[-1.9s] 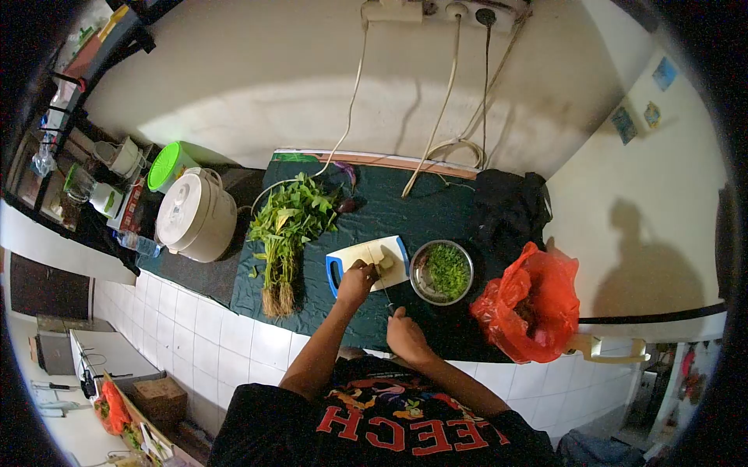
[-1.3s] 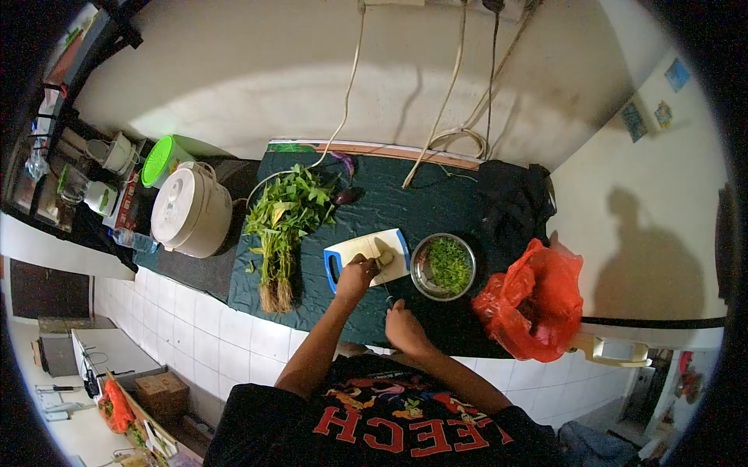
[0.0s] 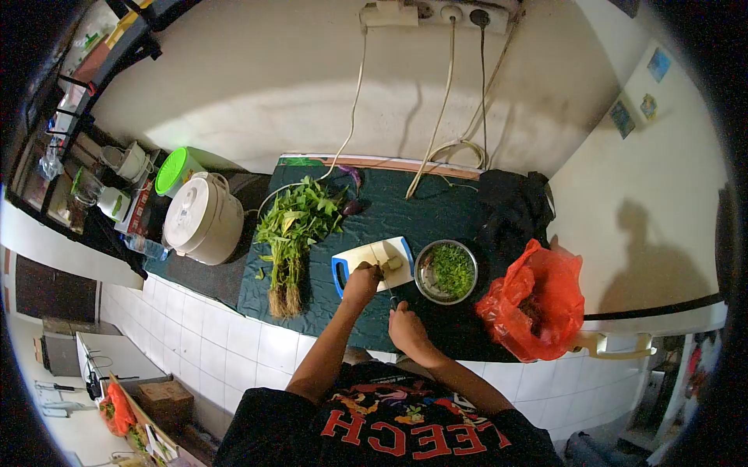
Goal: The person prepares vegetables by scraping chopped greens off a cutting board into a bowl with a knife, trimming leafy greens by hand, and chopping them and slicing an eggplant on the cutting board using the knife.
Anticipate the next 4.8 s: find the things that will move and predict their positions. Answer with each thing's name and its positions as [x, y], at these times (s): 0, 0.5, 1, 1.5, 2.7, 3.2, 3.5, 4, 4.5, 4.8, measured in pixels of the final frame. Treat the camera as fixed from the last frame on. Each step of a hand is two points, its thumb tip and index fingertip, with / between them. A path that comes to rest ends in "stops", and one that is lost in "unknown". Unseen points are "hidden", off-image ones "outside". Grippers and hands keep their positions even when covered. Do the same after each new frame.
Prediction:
right hand: [390, 312]/[401, 311] [391, 311]/[400, 311] [393, 310]/[399, 313] [395, 303]/[406, 303] [389, 314]/[395, 316] [391, 297]/[401, 295] [387, 310]/[399, 308] [388, 311]/[397, 313] [389, 313]/[400, 311] [384, 300]/[390, 300]

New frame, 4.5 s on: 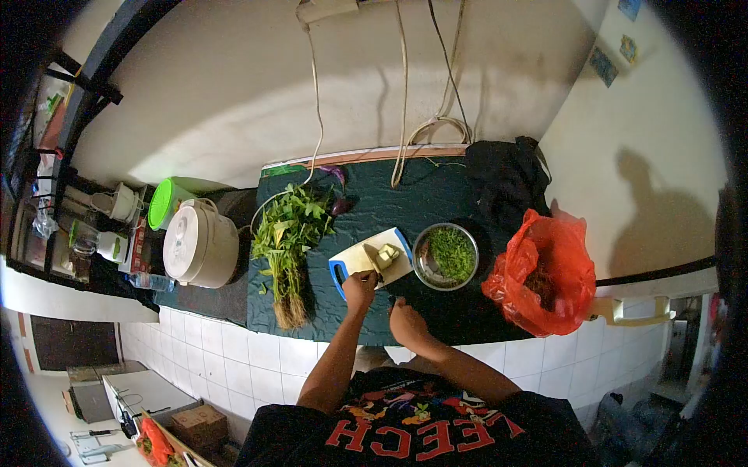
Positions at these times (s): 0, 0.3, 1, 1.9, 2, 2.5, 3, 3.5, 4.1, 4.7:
kitchen knife with dark handle: [380, 273] [375, 268] [377, 282] [378, 276] [377, 275] [374, 272] [376, 267] [363, 259] [409, 291] [432, 329]
left hand: [374, 272]/[373, 274] [373, 274]/[372, 276] [372, 276]/[372, 278] [374, 274]/[371, 275] [373, 275]/[371, 276] [372, 276]/[370, 274] [367, 279]/[364, 277] [354, 269]/[343, 262] [393, 294]/[402, 282] [370, 247]/[365, 239]
right hand: [392, 309]/[403, 305] [387, 296]/[393, 294] [389, 312]/[401, 309] [388, 303]/[399, 301] [388, 303]/[399, 301] [392, 301]/[398, 301] [392, 287]/[403, 284] [388, 281]/[396, 273] [431, 308]/[438, 296] [460, 351]/[469, 344]

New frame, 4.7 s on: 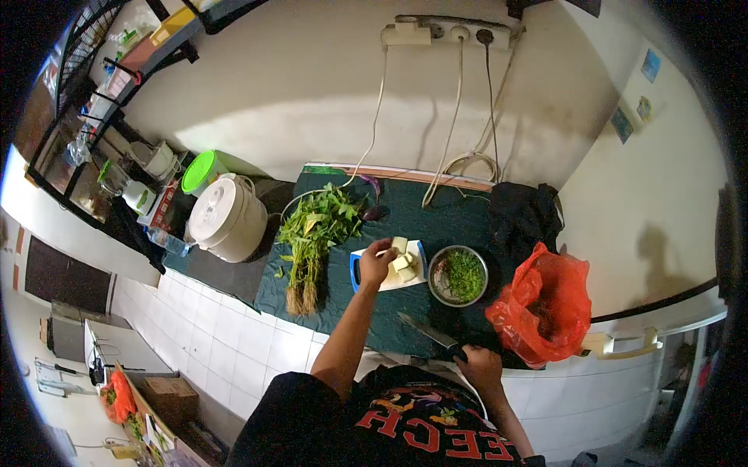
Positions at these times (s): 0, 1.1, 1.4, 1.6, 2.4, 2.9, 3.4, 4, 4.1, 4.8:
kitchen knife with dark handle: [435, 335] [451, 336] [454, 337] [456, 335] [418, 315] [390, 261] [424, 306] [421, 275] [418, 274] [429, 317]
pale eggplant slices: [402, 260] [401, 258] [400, 248] [395, 240] [384, 244] [391, 240] stops
purple-skinned eggplant chunk: hidden hidden hidden hidden [362, 288] [372, 284] [383, 276] stops
left hand: [395, 249]/[391, 242] [408, 276]/[415, 263] [396, 263]/[402, 253] [390, 235]/[390, 228] [359, 285]/[357, 285] [362, 283]/[366, 280] [367, 280]/[363, 266] [355, 284]/[355, 274] [355, 286]/[355, 276] [383, 275]/[387, 268]
right hand: [457, 360]/[467, 355] [462, 364]/[475, 360] [465, 364]/[478, 359] [469, 364]/[481, 361] [431, 346]/[444, 344] [397, 283]/[409, 286] [433, 333]/[444, 334] [423, 300]/[435, 299] [422, 298]/[435, 294] [440, 344]/[452, 342]

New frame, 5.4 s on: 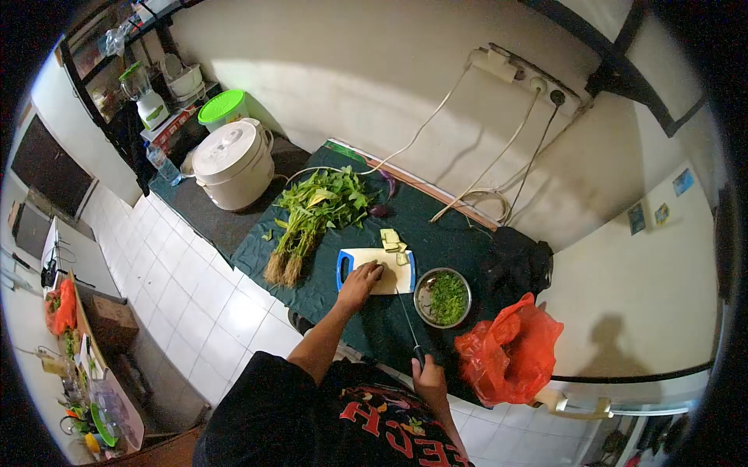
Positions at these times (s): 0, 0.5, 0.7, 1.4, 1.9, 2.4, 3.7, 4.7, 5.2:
kitchen knife with dark handle: [410, 327] [408, 324] [405, 324] [395, 308] [388, 304] [386, 300] [381, 284] [383, 276] [380, 282]
right hand: [414, 360]/[424, 362] [411, 358]/[420, 362] [409, 356]/[417, 359] [396, 337]/[405, 335] [391, 334]/[401, 332] [387, 331]/[395, 335] [381, 314]/[390, 316] [386, 301]/[396, 302] [380, 308]/[389, 310]

